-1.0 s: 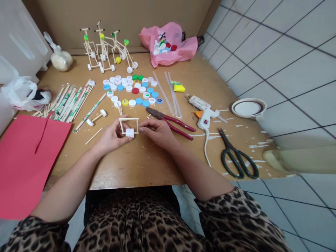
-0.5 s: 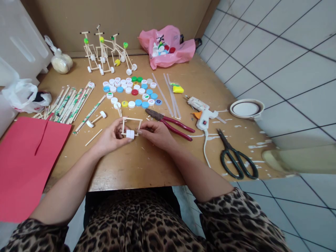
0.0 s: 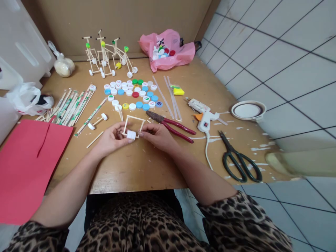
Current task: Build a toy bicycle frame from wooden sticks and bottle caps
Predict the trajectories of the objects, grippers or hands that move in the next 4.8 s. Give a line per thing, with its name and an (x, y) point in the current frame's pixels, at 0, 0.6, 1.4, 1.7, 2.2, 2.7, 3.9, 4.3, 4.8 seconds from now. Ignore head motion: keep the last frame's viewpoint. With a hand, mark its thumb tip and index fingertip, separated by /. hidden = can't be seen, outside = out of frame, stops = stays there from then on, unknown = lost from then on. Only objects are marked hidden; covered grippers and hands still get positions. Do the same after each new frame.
wooden stick frame with white bottle-cap wheel: (133, 129) (134, 131) (127, 120) (127, 120) (128, 122) (129, 123) (131, 127) stops
left hand: (134, 139)/(130, 125) (134, 141)/(132, 128) (127, 131)/(122, 118) (129, 131)/(124, 121) (130, 133)/(126, 123) (131, 135)/(126, 124) (134, 138)/(129, 129) (134, 138)/(130, 129) (136, 137)/(130, 128)
right hand: (135, 133)/(138, 135) (140, 124)/(142, 128) (142, 128)/(141, 121) (142, 128)/(141, 121) (141, 129)/(139, 123) (140, 130)/(139, 124) (128, 141)/(128, 132) (131, 141)/(133, 132) (129, 142)/(133, 131)

